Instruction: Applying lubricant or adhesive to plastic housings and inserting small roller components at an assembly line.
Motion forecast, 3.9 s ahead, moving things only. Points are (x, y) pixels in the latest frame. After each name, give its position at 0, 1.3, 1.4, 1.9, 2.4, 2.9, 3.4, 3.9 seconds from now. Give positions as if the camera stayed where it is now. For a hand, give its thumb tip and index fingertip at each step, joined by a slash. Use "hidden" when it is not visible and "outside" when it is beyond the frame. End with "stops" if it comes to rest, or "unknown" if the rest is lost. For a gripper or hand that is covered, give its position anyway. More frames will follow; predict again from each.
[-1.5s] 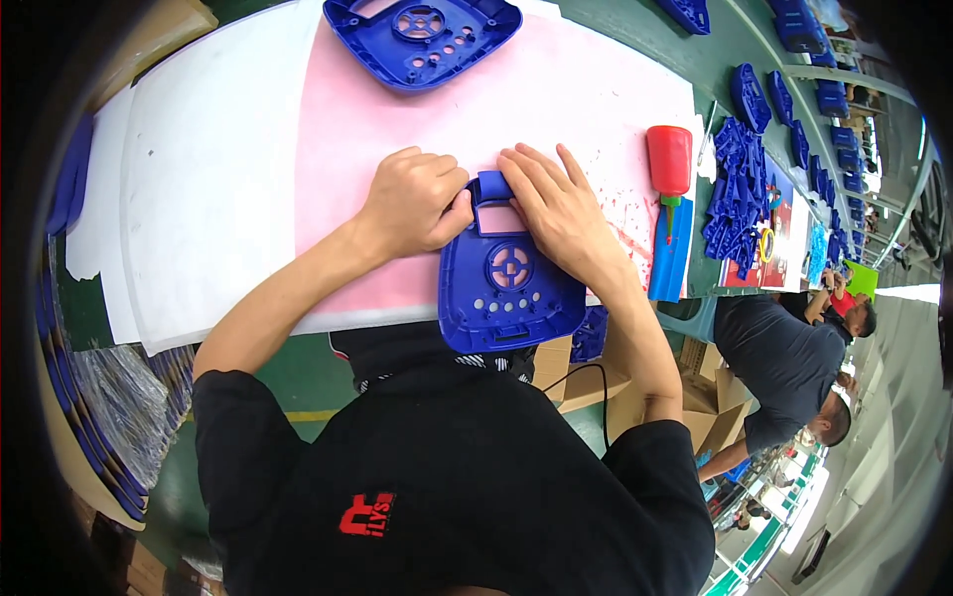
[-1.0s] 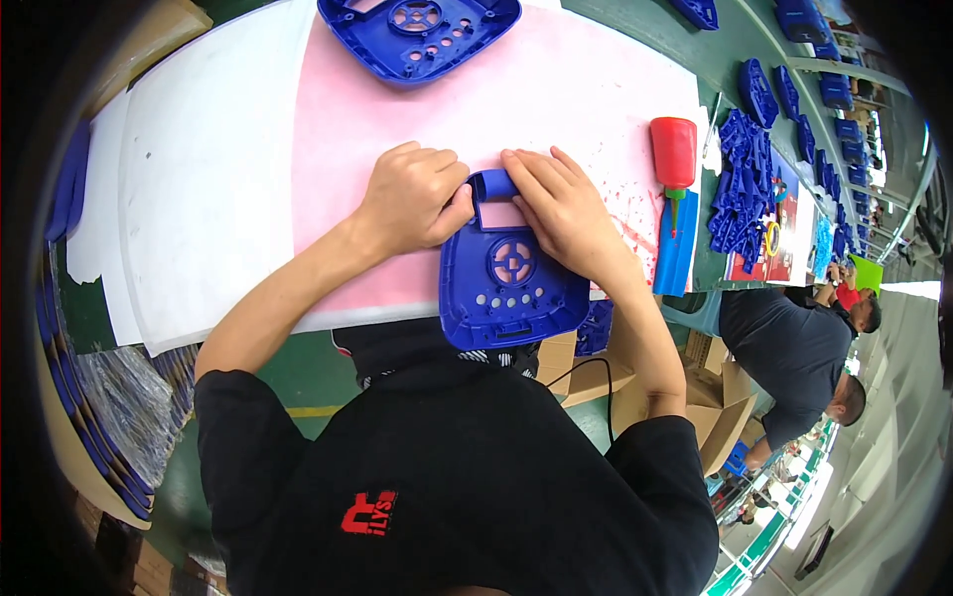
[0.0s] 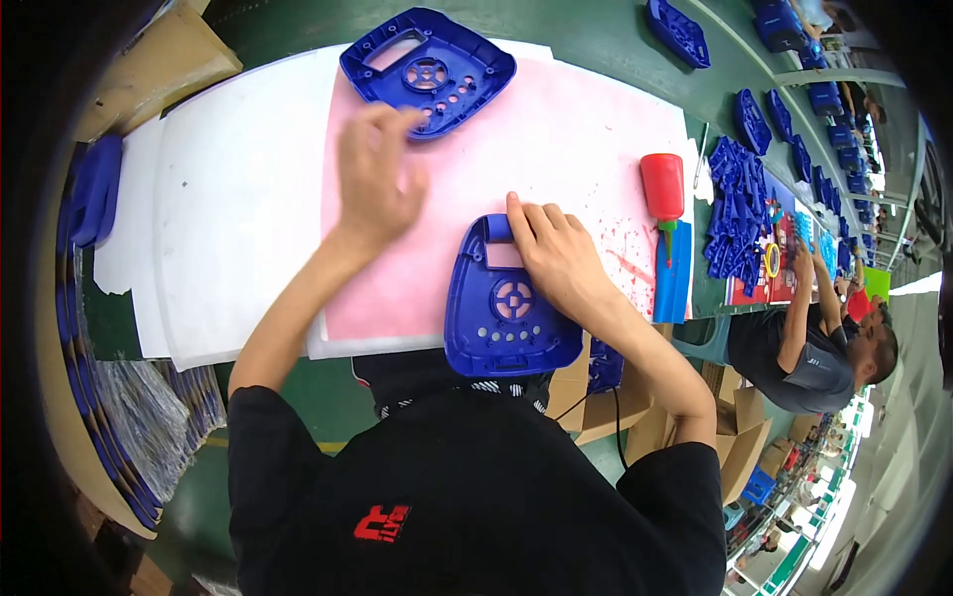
blue plastic housing: (512, 299) hidden hidden (672, 44) stops
blue plastic housing: (427, 74) (532, 280) (531, 282) (523, 290) stops
red squeeze bottle with green nozzle: (663, 189) (712, 169) (706, 197) (624, 225) (622, 241) (642, 252) (625, 240) (761, 210)
left hand: (417, 163)/(414, 115) (467, 226)/(468, 217) (469, 228)/(471, 217) (480, 226)/(485, 218) (481, 225)/(483, 220) (474, 222)/(482, 218) (475, 225)/(481, 219) (466, 220)/(475, 211)
right hand: (531, 239)/(519, 197) (712, 165)/(692, 143) (733, 215)/(687, 147) (714, 248)/(647, 187) (678, 238)/(641, 207) (704, 266)/(659, 222) (690, 247)/(644, 207) (787, 247)/(772, 189)

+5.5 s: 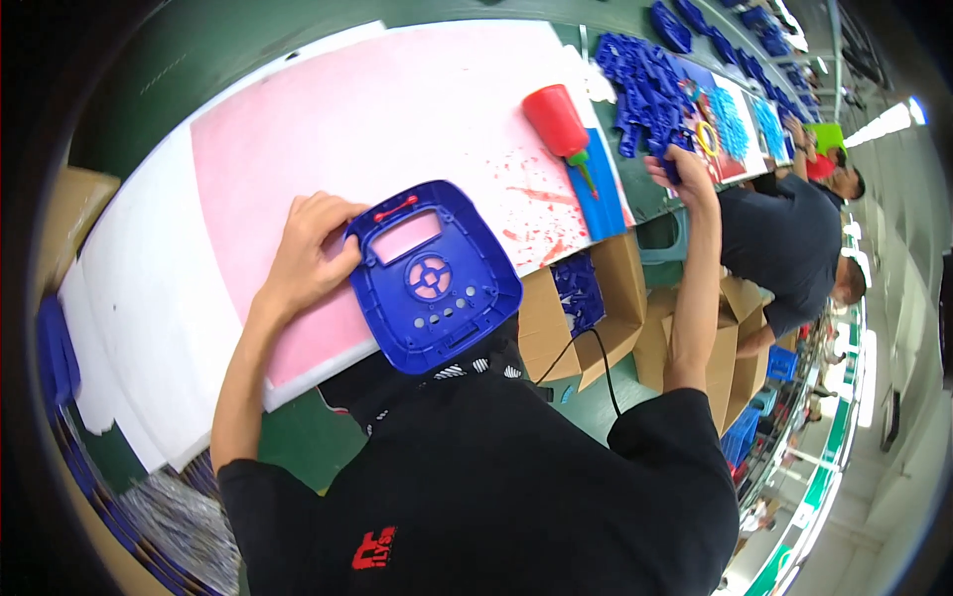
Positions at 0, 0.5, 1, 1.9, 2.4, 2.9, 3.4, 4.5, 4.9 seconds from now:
blue plastic housing: (430, 277) (440, 275) (446, 271) (449, 39) outside stops
blue plastic housing: (67, 350) (67, 350) (67, 350) (67, 350) (68, 335) (324, 194) (401, 185) (431, 217) (438, 241)
blue plastic housing: hidden hidden hidden hidden (57, 341) (294, 179) (202, 259) (222, 216) (222, 216)
red squeeze bottle with green nozzle: (557, 122) (557, 122) (557, 122) (557, 122) (557, 122) (557, 122) (557, 122) (597, 117) (573, 161)
small curved blue plastic insert: (670, 165) (442, 177) (386, 212) (497, 54) hidden hidden hidden hidden hidden
left hand: (353, 243)/(361, 213) (360, 227)/(370, 204) (369, 224)/(378, 203) unknown
right hand: (665, 147)/(658, 155) (467, 191)/(442, 154) (428, 223)/(393, 189) (476, 41)/(486, 49) (521, 198)/(504, 204) (439, 275)/(407, 245) (466, 244)/(495, 198) (578, 125)/(596, 94) (587, 170)/(573, 120)

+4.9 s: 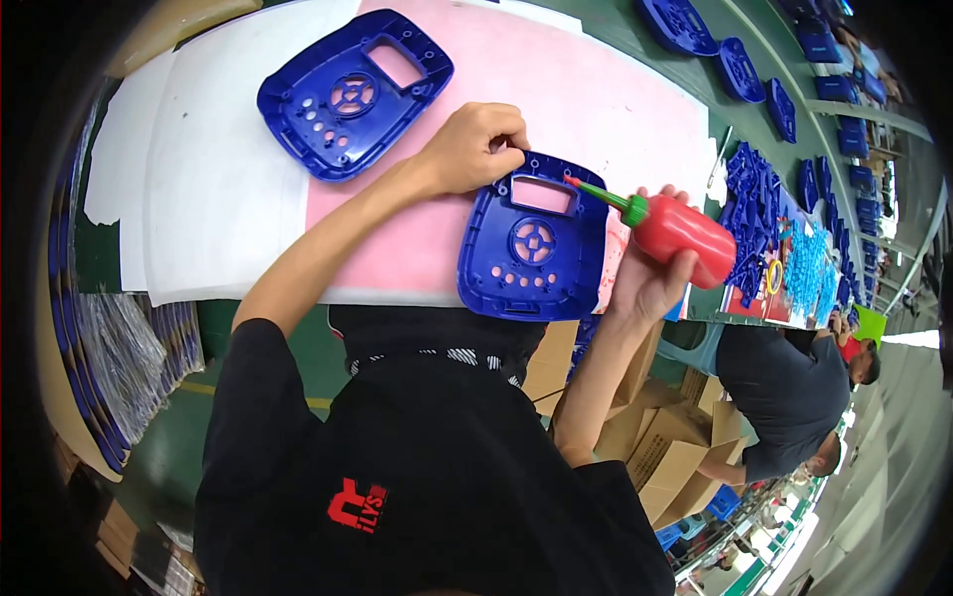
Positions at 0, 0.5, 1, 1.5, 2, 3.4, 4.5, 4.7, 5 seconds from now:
red squeeze bottle with green nozzle: (682, 240) (655, 217) (651, 213) (654, 226) (665, 240) (676, 183) stops
small curved blue plastic insert: hidden hidden hidden hidden hidden hidden (585, 171) (557, 165) (535, 169)
right hand: (693, 255)/(695, 206) (670, 214)/(664, 194) (669, 209)/(665, 191) (669, 218)/(669, 206) (676, 228)/(681, 222) (738, 190)/(744, 206) (586, 181)/(582, 146) (559, 183)/(565, 149) (550, 185)/(554, 157)

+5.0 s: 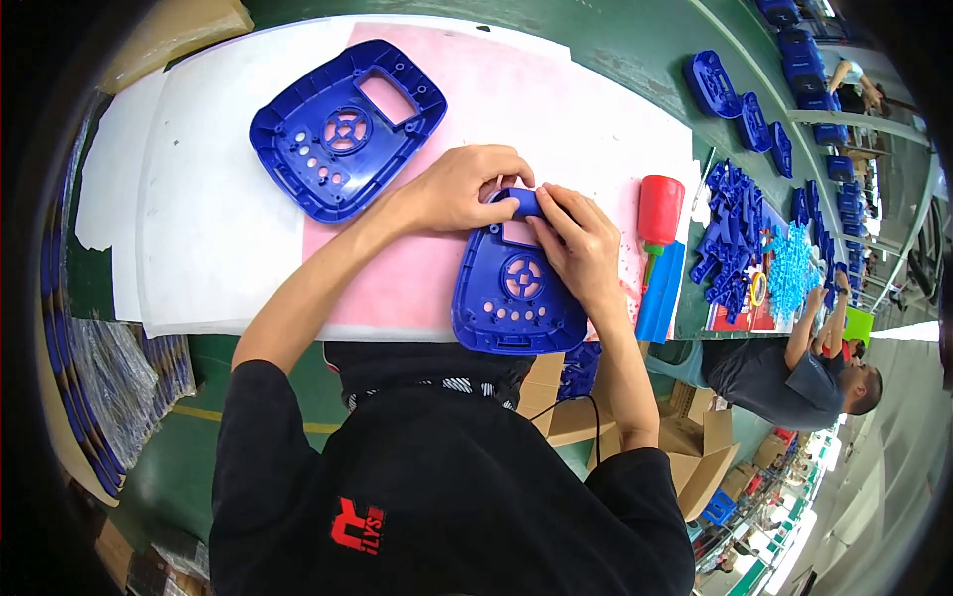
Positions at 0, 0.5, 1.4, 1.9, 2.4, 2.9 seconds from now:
blue plastic housing: (521, 277) (519, 278) (529, 279) (530, 279) (529, 278) (666, 27)
left hand: (512, 205)/(524, 183) (521, 209)/(532, 189) (517, 214)/(534, 196) (517, 210)/(527, 195) (489, 129)/(503, 116) (503, 157)/(508, 149)
right hand: (539, 219)/(543, 191) (548, 220)/(551, 192) (554, 222)/(548, 194) (552, 237)/(548, 193) (534, 216)/(538, 174) (530, 77)/(542, 69)

